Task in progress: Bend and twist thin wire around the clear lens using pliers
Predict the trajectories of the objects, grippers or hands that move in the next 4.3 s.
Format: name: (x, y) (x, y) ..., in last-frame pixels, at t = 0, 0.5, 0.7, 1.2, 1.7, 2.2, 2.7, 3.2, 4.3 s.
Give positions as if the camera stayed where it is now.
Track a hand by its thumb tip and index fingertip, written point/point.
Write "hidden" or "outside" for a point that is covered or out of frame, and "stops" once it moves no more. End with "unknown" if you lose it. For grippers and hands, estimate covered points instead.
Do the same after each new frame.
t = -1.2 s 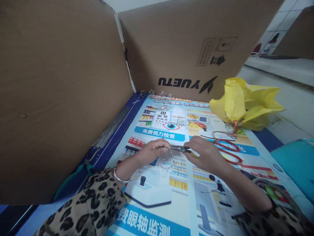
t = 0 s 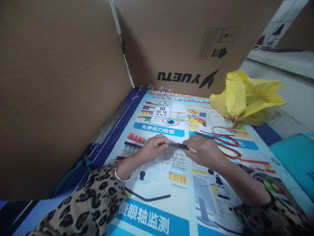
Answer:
yellow-handled needle-nose pliers: (183, 147) (184, 145) (184, 145) (170, 163) (151, 157) (171, 183) (179, 179) (175, 181) (184, 181)
looped silver wire frame: (167, 154) (170, 153) (170, 155) (168, 150) (166, 144) (169, 154) stops
short curved wire piece: hidden hidden hidden hidden hidden (158, 176) (160, 180) (163, 185) hidden
left hand: (170, 145)/(170, 148) (169, 140)/(169, 143) (168, 140)/(168, 144) (164, 138)/(162, 143) (162, 138)/(162, 142) (164, 142)/(164, 145) (164, 143)/(165, 144) (160, 150)/(155, 154) (160, 176)/(166, 174)
right hand: (186, 148)/(184, 146) (185, 146)/(183, 143) (184, 147)/(183, 143) (174, 165)/(177, 165) (161, 156)/(159, 160) (180, 181)/(179, 186) (188, 178)/(187, 180) (186, 179)/(184, 182) (190, 182)/(191, 182)

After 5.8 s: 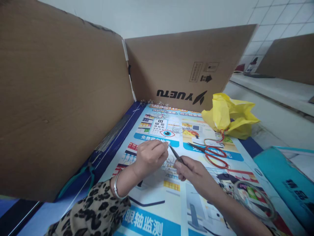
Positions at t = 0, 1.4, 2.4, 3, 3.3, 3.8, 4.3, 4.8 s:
left hand: (164, 147)/(166, 149) (163, 148)/(166, 152) (165, 150)/(164, 155) (164, 149)/(166, 151) (163, 150)/(163, 154) (165, 146)/(166, 149) (165, 148)/(167, 152) (167, 147)/(170, 149)

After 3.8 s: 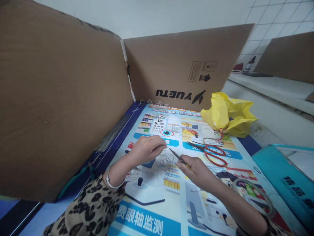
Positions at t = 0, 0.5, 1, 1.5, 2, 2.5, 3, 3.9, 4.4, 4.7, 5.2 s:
left hand: (164, 146)/(165, 148) (164, 147)/(166, 151) (167, 146)/(169, 148) (168, 149)/(169, 150) (168, 149)/(169, 151) (162, 147)/(165, 150) (163, 146)/(165, 150) (164, 150)/(165, 151) (155, 147)/(154, 150) (156, 148)/(157, 150) (155, 150)/(155, 153)
right hand: (178, 162)/(185, 170) (177, 161)/(184, 168) (175, 160)/(179, 166) (175, 160)/(179, 164) (175, 159)/(177, 164) (175, 162)/(178, 165) (175, 164)/(181, 171) (178, 160)/(182, 159) stops

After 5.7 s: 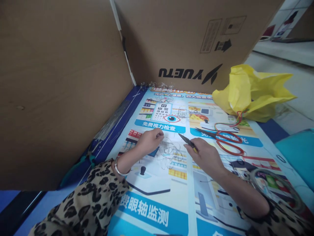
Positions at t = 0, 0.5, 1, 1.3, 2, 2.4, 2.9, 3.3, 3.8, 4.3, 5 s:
left hand: (161, 137)/(162, 138) (165, 139)/(165, 136) (167, 140)/(167, 135) (167, 141)/(168, 136) (169, 145)/(170, 141) (169, 145)/(171, 144) (170, 145)/(171, 144) (169, 146)/(171, 144) (168, 146)/(169, 145) (167, 146)/(168, 145) (164, 152)/(172, 155)
right hand: (185, 145)/(189, 145) (186, 145)/(190, 146) (185, 146)/(189, 147) (185, 146)/(189, 147) (184, 148)/(188, 149) (184, 148)/(189, 154) stops

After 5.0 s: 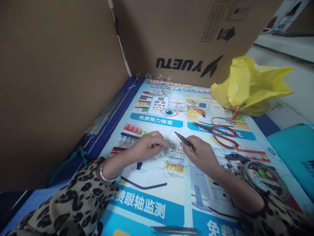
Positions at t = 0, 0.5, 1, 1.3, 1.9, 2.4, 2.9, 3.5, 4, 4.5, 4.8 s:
yellow-handled needle-nose pliers: (186, 142) (187, 142) (186, 142) (186, 142) (187, 142) (187, 142) (188, 141) (188, 139) (189, 144) (205, 149) (182, 132)
looped silver wire frame: (172, 154) (172, 154) (172, 155) (172, 155) (171, 155) (171, 154) (171, 151) (170, 148) (169, 153) (167, 151) (168, 150)
left hand: (161, 147)/(170, 149) (158, 149)/(166, 150) (160, 151)/(168, 149) (166, 144)/(167, 147) (165, 141)/(164, 145) (165, 141)/(165, 145) (163, 138)/(161, 143) (164, 133)/(166, 138) (161, 134)/(163, 140) (161, 133)/(162, 139) (164, 136)/(165, 140)
right hand: (183, 143)/(187, 147) (183, 144)/(187, 148) (183, 144)/(187, 148) (183, 144)/(187, 148) (182, 144)/(186, 147) (182, 144)/(187, 147) (183, 142)/(188, 147) (182, 141)/(188, 147) (188, 146)/(193, 151) (205, 153)/(212, 151) (180, 138)/(180, 137)

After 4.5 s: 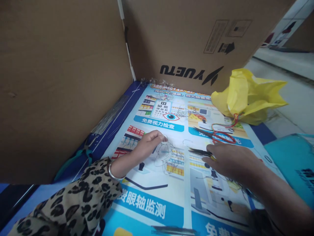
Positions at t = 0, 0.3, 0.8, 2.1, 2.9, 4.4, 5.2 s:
yellow-handled needle-nose pliers: (205, 153) (184, 136) (176, 134) (182, 132) (180, 135) stops
left hand: (165, 136)/(165, 141) (167, 139)/(168, 143) (174, 154)/(170, 143) (167, 181)/(175, 140) (164, 167)/(166, 163) (161, 153)/(162, 143) (156, 148)/(164, 145)
right hand: (205, 157)/(212, 156) (182, 142)/(182, 141) (173, 138)/(174, 142) (174, 138)/(178, 141) (173, 140)/(177, 144) (171, 142)/(174, 145) (171, 140)/(174, 145)

